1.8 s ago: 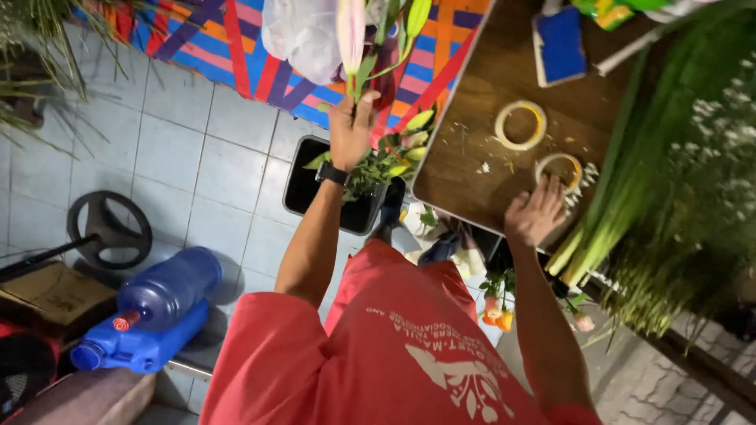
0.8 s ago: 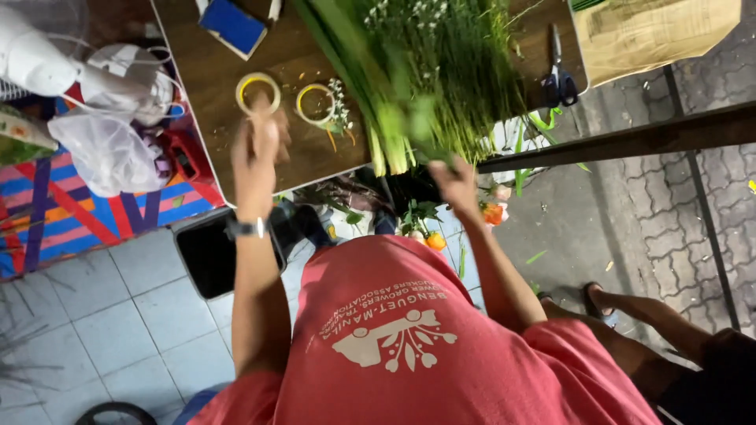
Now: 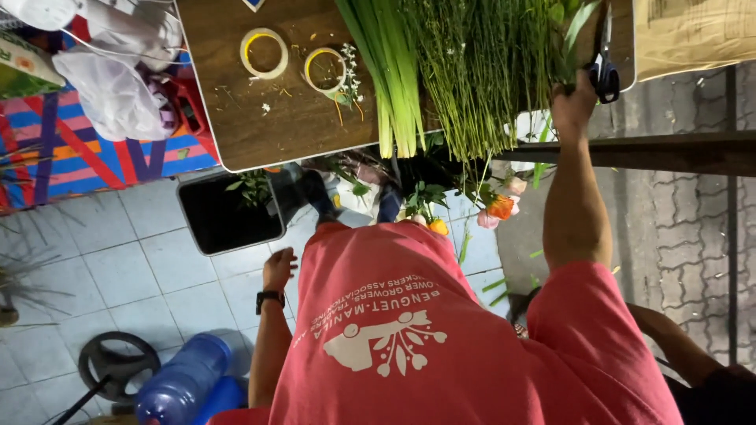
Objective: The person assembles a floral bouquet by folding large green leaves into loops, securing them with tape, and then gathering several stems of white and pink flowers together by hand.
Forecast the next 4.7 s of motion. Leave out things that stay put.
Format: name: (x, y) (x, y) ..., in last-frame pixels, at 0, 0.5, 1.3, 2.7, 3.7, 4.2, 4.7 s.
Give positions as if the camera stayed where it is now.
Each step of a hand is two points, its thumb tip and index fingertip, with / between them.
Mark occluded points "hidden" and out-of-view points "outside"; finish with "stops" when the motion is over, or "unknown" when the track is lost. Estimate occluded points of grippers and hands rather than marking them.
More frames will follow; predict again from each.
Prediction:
pink lily stem with buds: (572, 33) (170, 202) stops
bunch of long green leaves: (384, 65) (384, 65) (384, 65) (344, 74) (310, 95) (282, 98) (255, 74)
left hand: (293, 246)/(291, 249) (296, 241)/(291, 244) (331, 188)/(330, 180) (332, 191)/(338, 191) (294, 188)/(301, 197) (264, 224)/(280, 240) (205, 211)/(199, 215)
right hand: (549, 82)/(575, 68) (484, 101)/(489, 83) (408, 118)/(407, 118) (348, 178)/(347, 174) (296, 205)/(305, 203) (250, 217)/(262, 215) (237, 189)/(225, 170)

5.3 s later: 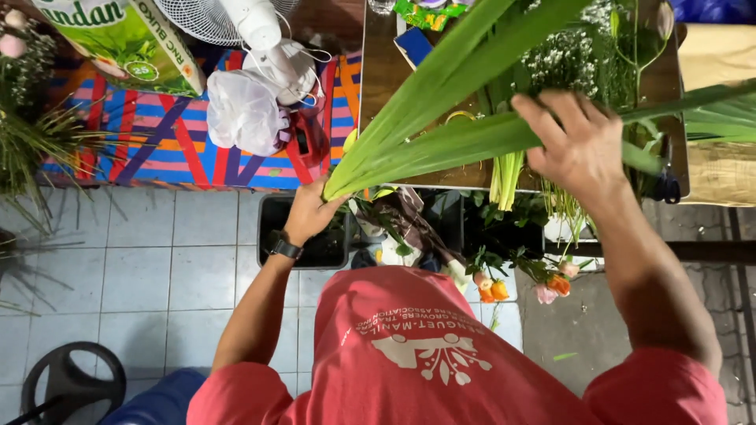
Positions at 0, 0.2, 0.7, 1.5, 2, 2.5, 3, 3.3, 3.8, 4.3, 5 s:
bunch of long green leaves: (443, 100) (390, 91) (421, 95) (447, 102) (409, 101) (431, 100) (502, 121) (462, 128) (363, 103) (359, 110) (411, 108)
left hand: (348, 194)/(343, 182) (367, 185)/(363, 182) (419, 197)/(412, 183) (401, 220)/(397, 190) (406, 198)/(396, 203) (365, 200)/(358, 186) (399, 206)/(410, 187) (322, 152)/(312, 148) (368, 188)/(357, 182) (374, 178)/(371, 188) (381, 189)/(375, 185)
right hand: (530, 123)/(519, 99) (504, 160)/(502, 137) (403, 200)/(404, 197) (450, 181)/(422, 180) (404, 176)/(402, 171) (414, 204)/(419, 186) (353, 226)/(368, 183) (418, 200)/(419, 168) (404, 175)/(402, 172) (378, 212)/(383, 229) (421, 164)/(419, 165)

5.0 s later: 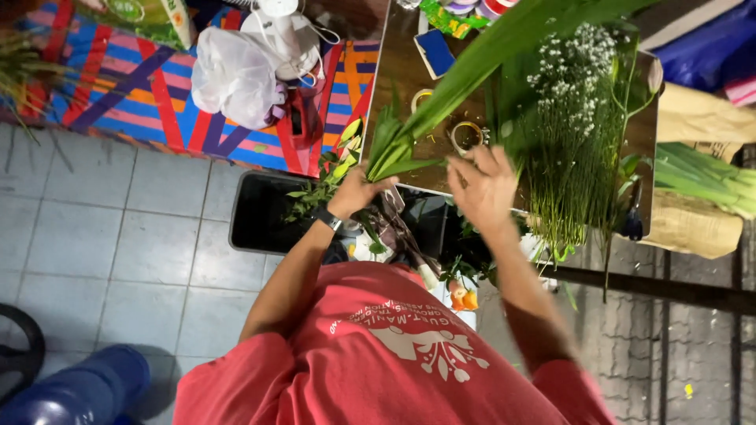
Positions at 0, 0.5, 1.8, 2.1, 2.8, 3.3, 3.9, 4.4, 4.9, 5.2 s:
bunch of long green leaves: (437, 106) (435, 109) (394, 136) (386, 135) (413, 135) (427, 122) (482, 139) (490, 156) (527, 183) (505, 155)
left hand: (393, 182)/(385, 177) (399, 203)/(392, 183) (408, 179)/(403, 159) (398, 169)/(399, 170) (321, 159)/(330, 133) (311, 113)/(317, 106) (482, 223)/(475, 203) (490, 213)/(482, 199) (504, 229)/(487, 200) (519, 208)/(512, 210)
right hand: (446, 166)/(444, 166) (423, 178)/(430, 167) (400, 204)/(400, 195) (418, 200)/(405, 197) (524, 157)/(541, 138) (495, 159)/(500, 141) (476, 216)/(479, 210) (480, 243)/(480, 230) (560, 225)/(551, 218) (562, 195)/(559, 194)

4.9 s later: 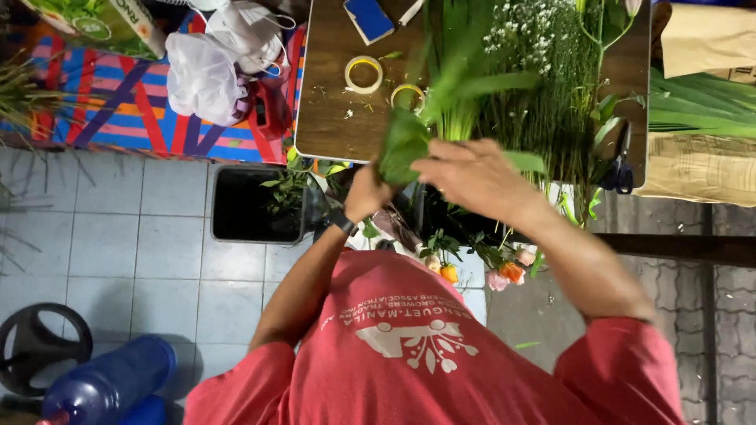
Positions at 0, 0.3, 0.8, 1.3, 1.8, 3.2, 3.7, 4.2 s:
bunch of long green leaves: (411, 136) (391, 109) (425, 128) (410, 120) (435, 151) (378, 139) (407, 160) (402, 141)
left hand: (407, 191)/(395, 162) (421, 166)/(416, 169) (428, 196)/(421, 197) (410, 179)/(415, 179) (410, 195)/(399, 185) (409, 172)/(396, 154) (414, 209)/(408, 160) (432, 179)/(422, 150)
right hand: (430, 175)/(425, 170) (457, 145)/(457, 144) (420, 185)/(431, 200) (421, 197)/(439, 156) (393, 207)/(417, 202) (387, 203)/(399, 190) (492, 138)/(482, 143) (440, 154)/(436, 144)

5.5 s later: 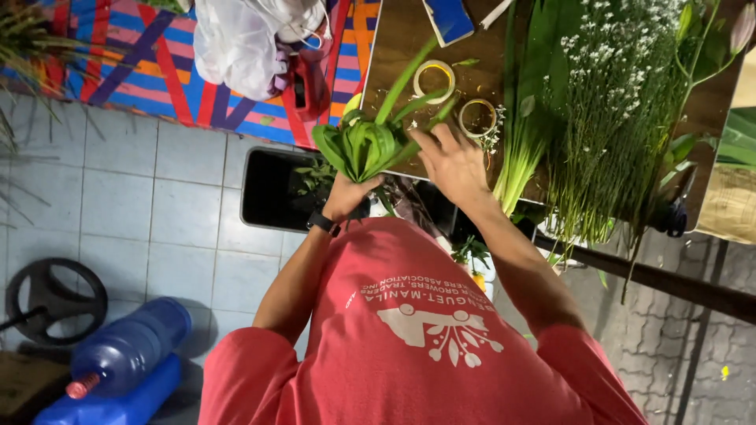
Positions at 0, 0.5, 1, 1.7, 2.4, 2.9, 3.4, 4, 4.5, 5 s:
bunch of long green leaves: (364, 144) (363, 117) (332, 120) (434, 131) (563, 205) (550, 205) (554, 187) (530, 264) (444, 188) (356, 226)
roll of tape with yellow core: (477, 117) (477, 117) (470, 120) (490, 172) hidden hidden hidden (581, 213) (415, 210) (404, 237)
left hand: (389, 177)/(375, 155) (386, 162)/(378, 165) (367, 152)/(358, 160) (462, 168)/(447, 141) (572, 236)/(573, 225) (502, 191)/(499, 185) (513, 163)/(514, 155) (508, 218)/(504, 207) (466, 217)/(447, 201) (380, 241)/(367, 236)
right hand: (424, 152)/(412, 136) (379, 147)/(385, 159) (456, 136)/(461, 132) (469, 187)/(474, 182) (553, 236)/(572, 256) (534, 261)/(530, 263) (495, 260)/(498, 260) (553, 206)/(558, 207) (485, 284)/(480, 282) (500, 311)/(496, 312)

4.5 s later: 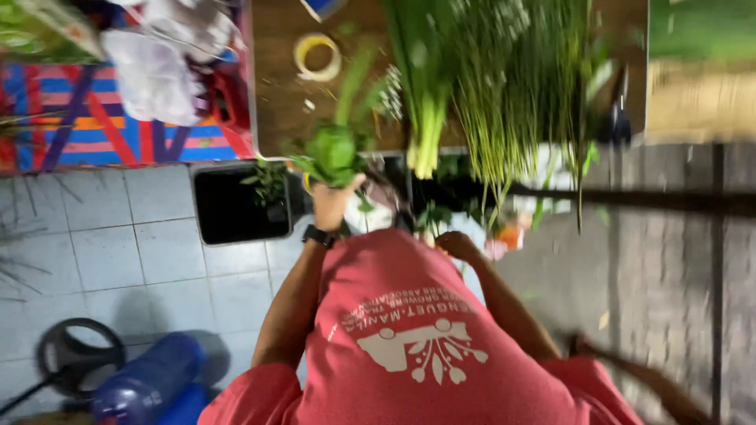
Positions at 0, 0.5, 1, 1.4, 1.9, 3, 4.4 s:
bunch of long green leaves: (333, 151) (267, 215) (291, 226) (319, 223) (330, 230) (309, 73) (321, 81)
roll of tape with yellow core: (310, 182) (326, 212) (339, 235) hidden hidden hidden hidden
left hand: (363, 174)/(345, 163) (299, 224)/(286, 222) (312, 248)/(306, 246) (329, 249)/(324, 247) (337, 256)/(329, 261) (313, 110)/(296, 100) (316, 117)/(304, 99)
right hand: (439, 240)/(434, 238) (464, 263)/(463, 265) (479, 254)/(476, 254) (486, 263)/(482, 263) (517, 252)/(516, 246) (470, 230)/(484, 230) (386, 256)/(381, 249)

